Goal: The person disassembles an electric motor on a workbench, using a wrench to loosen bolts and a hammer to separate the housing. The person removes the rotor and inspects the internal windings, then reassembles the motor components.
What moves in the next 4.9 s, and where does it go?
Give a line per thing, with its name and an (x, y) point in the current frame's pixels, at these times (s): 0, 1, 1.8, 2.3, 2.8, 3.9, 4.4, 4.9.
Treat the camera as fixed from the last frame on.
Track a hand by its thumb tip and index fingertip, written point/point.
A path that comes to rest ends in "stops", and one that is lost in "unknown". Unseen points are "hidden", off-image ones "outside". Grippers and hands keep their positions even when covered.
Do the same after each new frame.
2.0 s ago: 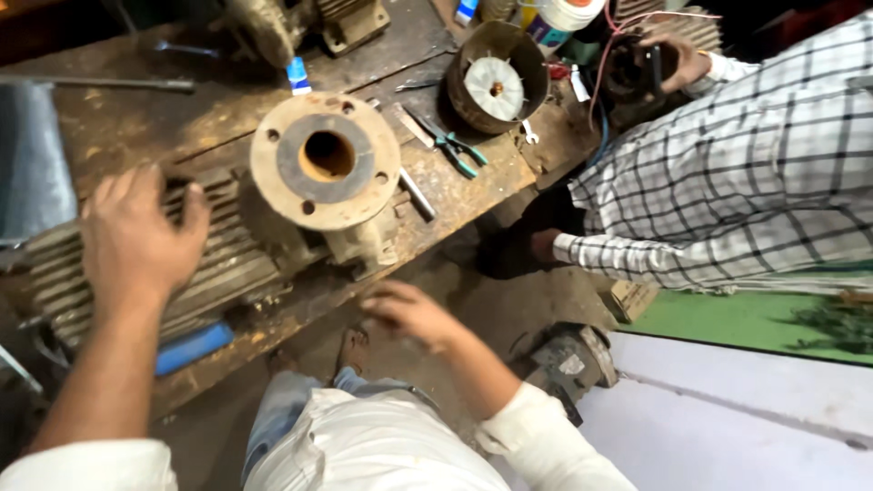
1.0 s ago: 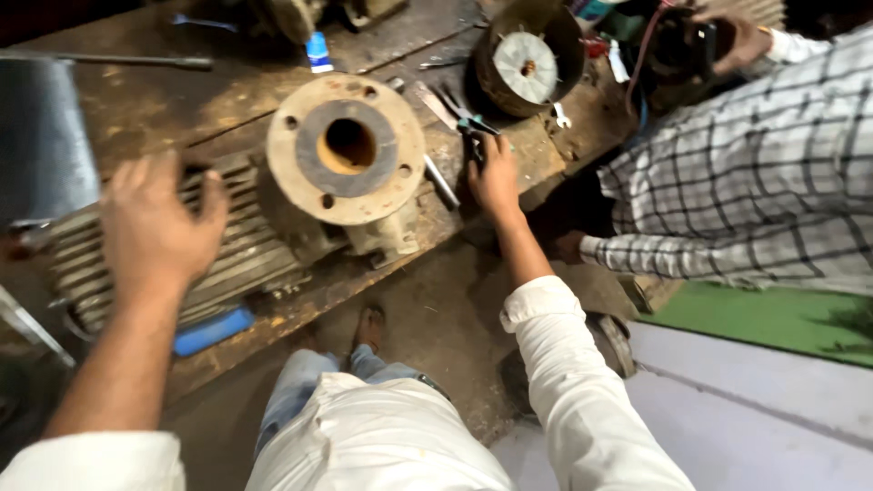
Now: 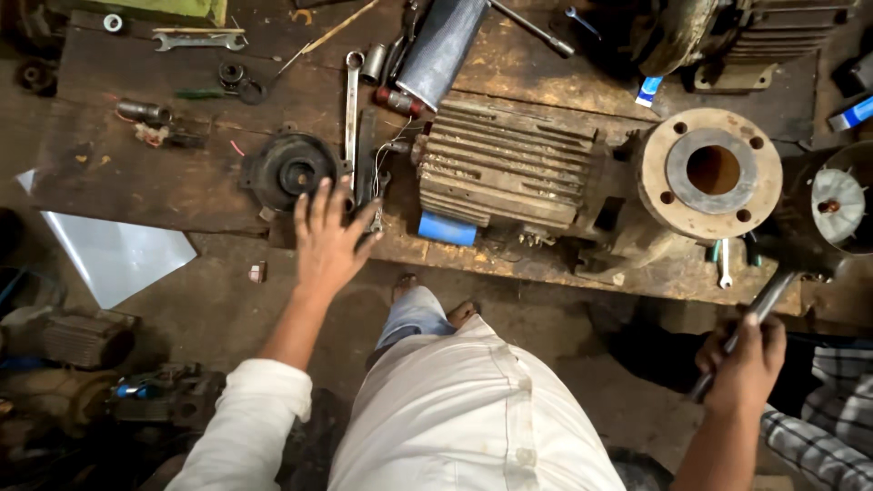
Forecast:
hammer with steel handle: (761, 307) (584, 219) (562, 249) (598, 231) (506, 233) (495, 254) (412, 192) (275, 91)
finned motor housing with copper windings: (505, 166) (478, 166) (487, 164) (489, 166) (490, 170) (492, 173) stops
left hand: (385, 229)/(380, 196) (439, 135)/(461, 106) (425, 144)/(450, 109) (430, 144)/(451, 107) (430, 143)/(451, 104) (432, 143)/(453, 106) (353, 153)/(394, 163) (295, 93)/(261, 32)
right hand: (751, 316)/(747, 312) (580, 292)/(555, 232) (527, 320)/(512, 259) (592, 301)/(583, 239) (509, 270)/(524, 263) (504, 321)/(499, 258) (425, 260)/(439, 218) (570, 350)/(576, 320)

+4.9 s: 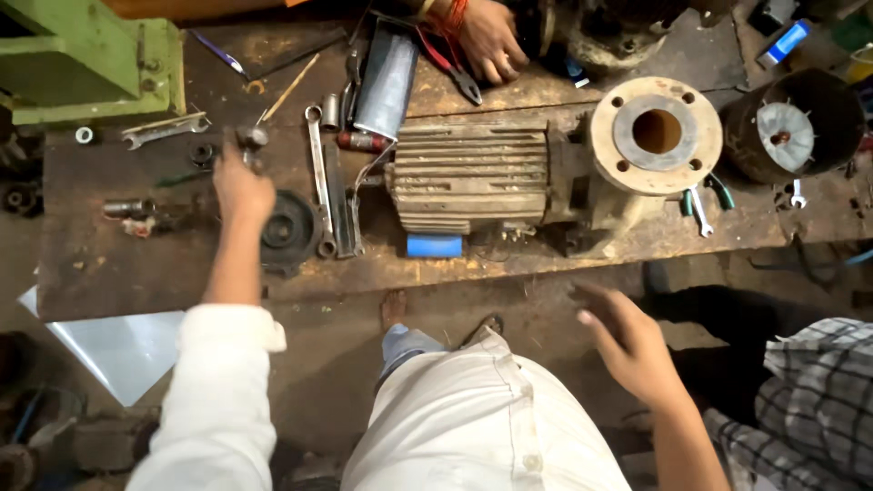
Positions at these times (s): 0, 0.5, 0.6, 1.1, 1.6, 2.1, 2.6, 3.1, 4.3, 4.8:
hammer with steel handle: (245, 153) (250, 202) (250, 202) (250, 202) (250, 202) (250, 202) (250, 202) hidden hidden hidden
finned motor housing with copper windings: (471, 175) (471, 175) (471, 175) (473, 175) (481, 178) (475, 188) (476, 180) (466, 188) (477, 201) (478, 189)
flanged pump casing with rotor: (651, 143) (651, 143) (651, 143) (653, 145) (654, 210) (646, 208) (619, 209) (612, 211) (567, 350) (531, 359)
left hand: (264, 150)/(221, 103) (388, 159)/(362, 135) (437, 159)/(411, 129) (458, 163)/(440, 141) (471, 144)/(459, 125) (457, 163)/(450, 143) (546, 200)/(519, 169) (452, 149)/(413, 128) (455, 138)/(456, 110) (469, 118)/(476, 95)
right hand: (582, 319)/(580, 289) (647, 318)/(647, 292) (673, 270)/(680, 242) (666, 125)/(686, 107) (672, 194)/(692, 185) (690, 201)/(702, 180) (664, 242)/(641, 235) (663, 223)/(642, 216) (629, 309)/(593, 282) (585, 339)/(554, 308)

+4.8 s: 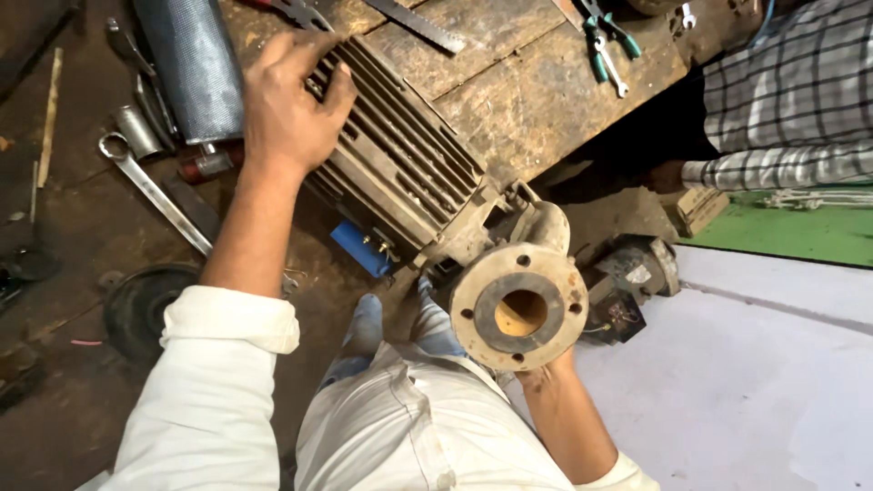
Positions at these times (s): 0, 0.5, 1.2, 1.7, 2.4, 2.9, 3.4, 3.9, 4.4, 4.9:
flanged pump casing with rotor: (517, 300) (505, 303) (529, 310) (540, 320) (569, 386) (618, 415) (530, 343) (529, 307) (519, 321) (516, 311)
left hand: (340, 73)/(334, 34) (508, 329)/(456, 284) (549, 323)/(514, 290) (567, 336)/(525, 304) (619, 421)/(567, 382) (685, 451)/(636, 408) (611, 350)/(595, 312) (598, 321)/(578, 292) (576, 325)/(564, 300) (570, 315)/(562, 301)
right hand: (564, 264)/(519, 242) (567, 266)/(517, 239) (562, 286)/(537, 274) (578, 299)/(555, 281) (615, 373)/(593, 358) (677, 408)/(654, 389) (620, 360)/(606, 339) (615, 311)/(602, 294) (589, 314)/(574, 302) (589, 320)/(569, 329)

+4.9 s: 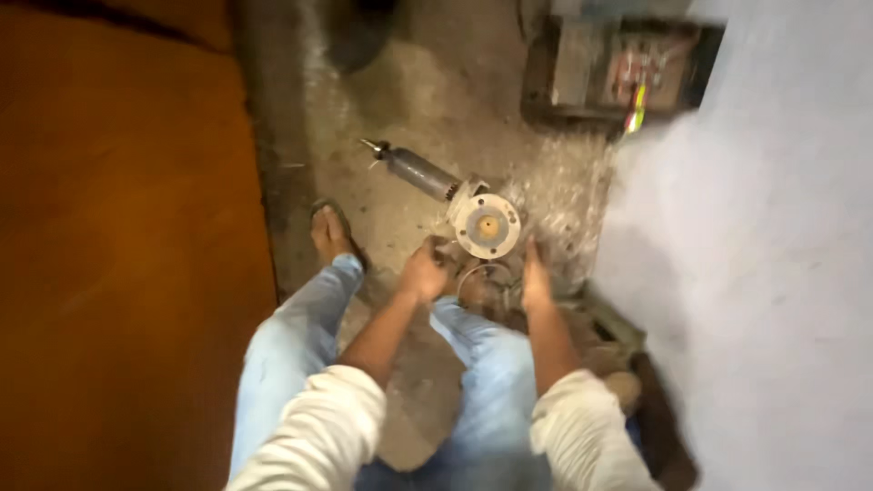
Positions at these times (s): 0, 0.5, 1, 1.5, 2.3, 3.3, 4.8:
left hand: (476, 238)/(459, 208) outside outside outside unknown
right hand: (526, 198)/(534, 209) (416, 403)/(438, 344) outside outside unknown

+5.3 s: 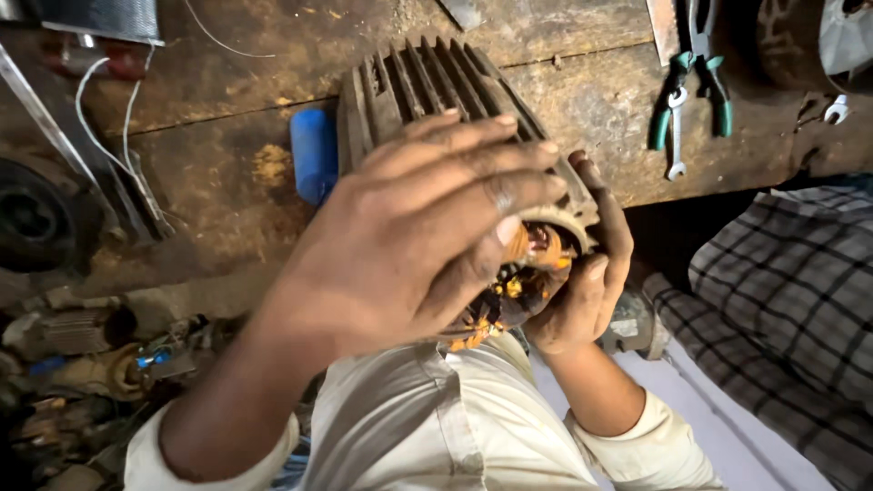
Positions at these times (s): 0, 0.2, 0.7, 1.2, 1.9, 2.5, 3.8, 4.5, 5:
finned motor housing with copper windings: (457, 177) (448, 175) (456, 200) (473, 241) (422, 233) (255, 155) (544, 218) (530, 216) (530, 216)
left hand: (508, 225)/(543, 189) (526, 264)/(562, 220) (539, 287)/(581, 235) (432, 23)/outside (329, 147)/(329, 131) (136, 125)/(164, 123) (630, 292)/(579, 258) (264, 137)/(236, 161) (270, 134)/(247, 159)
right hand: (601, 269)/(596, 196) (606, 282)/(606, 211) (611, 287)/(609, 209) (565, 337)/(606, 213) (562, 245)/(516, 187) (272, 128)/(268, 53) (596, 201)/(603, 142) (606, 154)/(615, 143) (599, 150)/(612, 170)

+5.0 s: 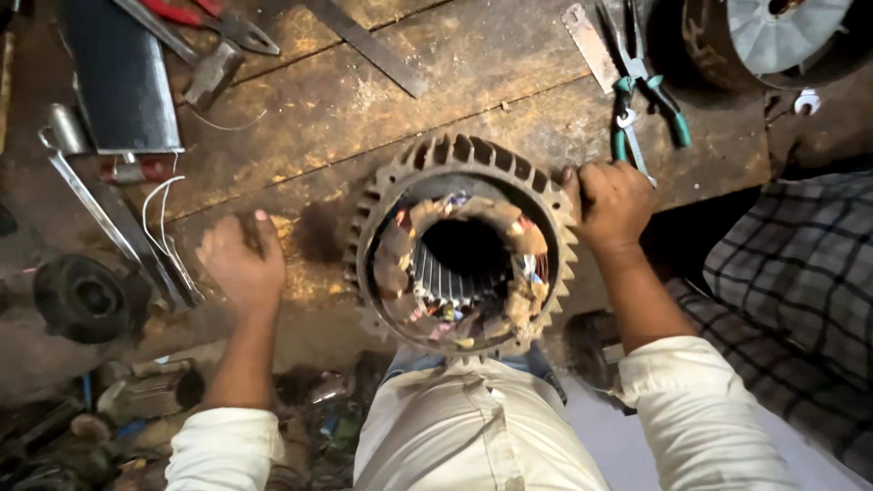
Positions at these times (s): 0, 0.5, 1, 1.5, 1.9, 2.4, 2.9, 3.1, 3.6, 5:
left hand: (265, 205)/(249, 229) (262, 212)/(249, 233) (262, 220)/(251, 236) (261, 219)/(247, 237) (260, 212)/(247, 225) (261, 209)/(246, 224) (259, 213)/(246, 230) (260, 216)/(248, 234) (260, 217)/(253, 238) (264, 232)/(260, 251)
right hand: (569, 171)/(585, 188) (569, 179)/(587, 193) (572, 181)/(596, 194) (569, 179)/(593, 193) (571, 172)/(587, 188) (573, 168)/(586, 187) (602, 174)/(603, 153) (609, 172)/(616, 146) (597, 173)/(605, 164) (615, 229)/(622, 224)

